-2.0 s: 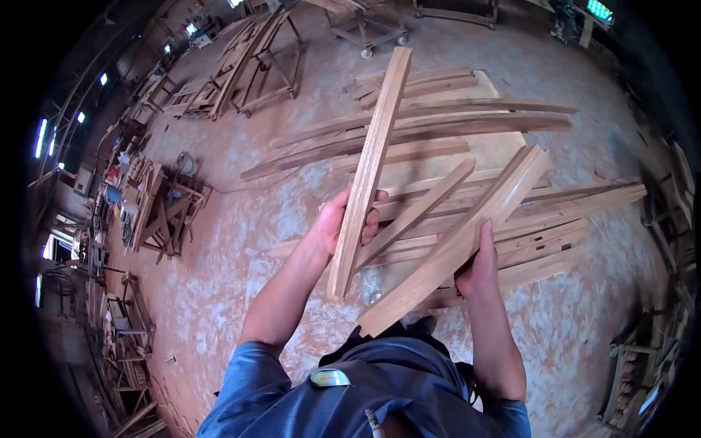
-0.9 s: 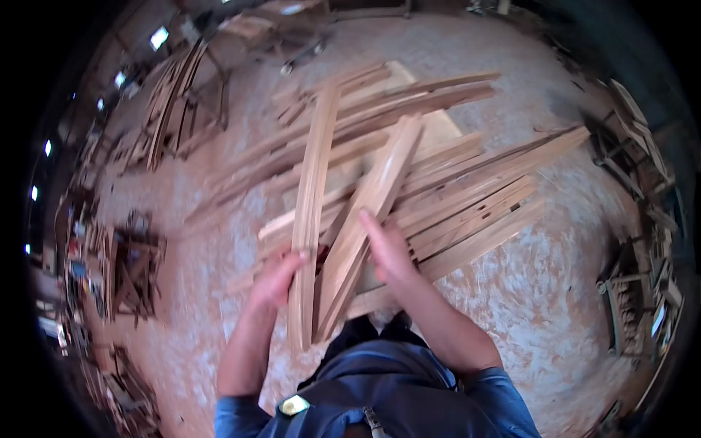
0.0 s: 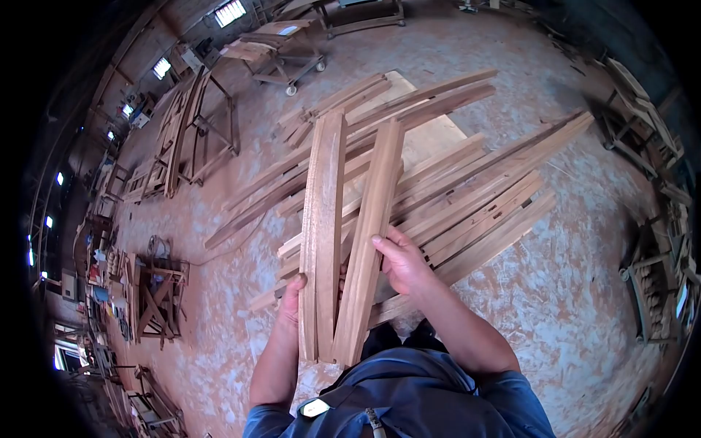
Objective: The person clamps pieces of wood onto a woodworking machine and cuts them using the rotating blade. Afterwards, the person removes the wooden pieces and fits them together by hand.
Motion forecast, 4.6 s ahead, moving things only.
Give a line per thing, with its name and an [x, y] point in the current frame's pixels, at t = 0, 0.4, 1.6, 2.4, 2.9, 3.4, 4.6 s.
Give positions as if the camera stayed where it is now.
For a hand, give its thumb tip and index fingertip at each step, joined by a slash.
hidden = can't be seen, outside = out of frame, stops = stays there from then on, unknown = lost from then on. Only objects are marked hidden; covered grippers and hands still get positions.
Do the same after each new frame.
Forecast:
bundle of curved wooden rails: [369, 235] [365, 233] [379, 225] [438, 246] [425, 246] [436, 248] [233, 252]
curved wooden rail: [313, 235] [304, 237] [370, 212] [431, 238] [418, 240] [428, 242] [222, 253]
straight wooden slat: [355, 230] [355, 230] [355, 230] [355, 230] [355, 230] [357, 223] [368, 182]
pair of short wooden rails: [353, 166] [353, 166] [353, 166] [330, 176] [329, 167] [360, 222] [369, 177]
left hand: [303, 278]/[339, 266] [288, 280]/[331, 265] [353, 275]/[351, 252] [323, 197]/[316, 179] [317, 200]/[308, 187] [345, 245]/[358, 240] [221, 296]/[236, 283]
right hand: [372, 238]/[365, 227] [363, 239]/[361, 225] [385, 225]/[392, 221] [460, 234]/[447, 230] [444, 227]/[432, 227] [448, 229]/[434, 230] [375, 151]/[380, 164]

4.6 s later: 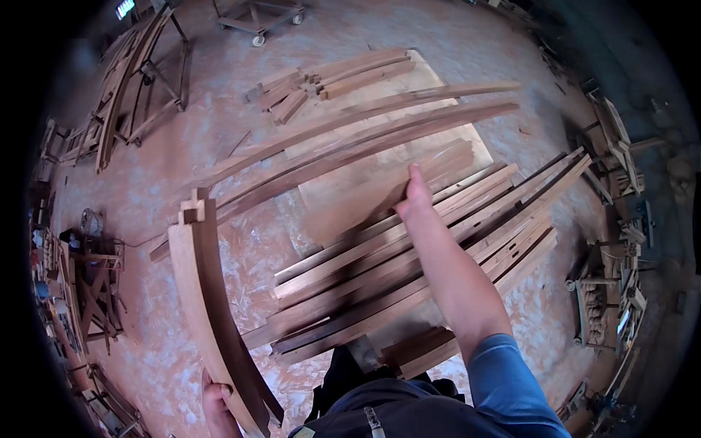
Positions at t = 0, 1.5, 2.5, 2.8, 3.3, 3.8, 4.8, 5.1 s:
bundle of curved wooden rails: [217, 312] [437, 341] [581, 346] [584, 330] [594, 322] [602, 349] [581, 326] [578, 321]
curved wooden rail: [199, 315] [416, 349] [582, 339] [585, 323] [589, 335] [597, 364] [579, 321] [575, 315]
straight wooden slat: [394, 199] [420, 195] stops
pair of short wooden rails: [389, 188] [451, 203] stops
left hand: [230, 394]/[232, 355] [419, 422]/[414, 368] [573, 362]/[572, 348] [581, 347]/[578, 335] [584, 341]/[581, 327] [595, 361]/[595, 347] [579, 339]/[567, 324] [577, 333]/[562, 321]
right hand: [412, 163]/[405, 174] [467, 381]/[457, 353] [581, 343]/[574, 334] [583, 327]/[577, 319] [590, 338]/[588, 334] [597, 367]/[596, 362] [594, 323]/[583, 314] [593, 315]/[580, 307]

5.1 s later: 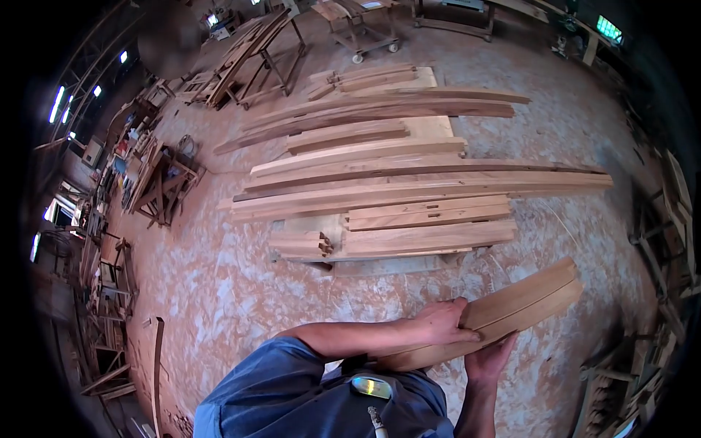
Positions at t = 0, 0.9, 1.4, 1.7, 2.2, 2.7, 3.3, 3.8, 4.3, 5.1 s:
bundle of curved wooden rails: [487, 324] [494, 357] [503, 357] [501, 356] [494, 359] [514, 322] [506, 308] [507, 292] [527, 354] outside
curved wooden rail: [484, 311] [490, 343] [498, 343] [497, 343] [488, 345] [515, 301] [508, 291] [511, 282] [535, 338] outside
pair of short wooden rails: [347, 131] [347, 131] [347, 131] [347, 131] [347, 131] [347, 131] [350, 128] [310, 139] [383, 222] [512, 377]
left hand: [475, 338]/[460, 309] [480, 367]/[472, 339] [455, 380]/[460, 354] [451, 382]/[457, 356] [452, 379]/[456, 355] [361, 164]/[362, 160] [335, 146]/[334, 125] [334, 139]/[331, 131] [371, 135]/[365, 117] [502, 378]/[510, 358]
right hand: [520, 331]/[501, 309] [533, 355]/[512, 332] [538, 358]/[516, 336] [537, 360]/[515, 337] [532, 360]/[512, 337] [559, 329]/[546, 307] [551, 315]/[542, 300] [550, 308]/[537, 288] [549, 378]/[547, 351] outside

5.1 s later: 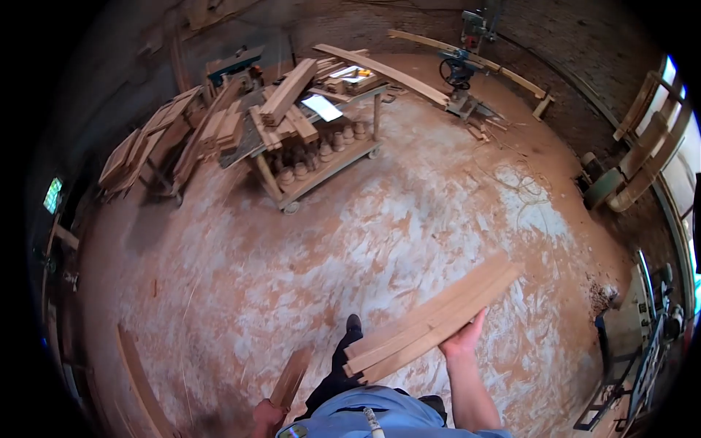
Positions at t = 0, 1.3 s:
bundle of curved wooden rails: [436, 322] [526, 147]
curved wooden rail: [429, 307] [522, 141]
pair of short wooden rails: [282, 400] [406, 125]
left hand: [288, 409]/[271, 405] [416, 125]/[404, 128]
right hand: [487, 306]/[459, 292] [549, 140]/[540, 142]

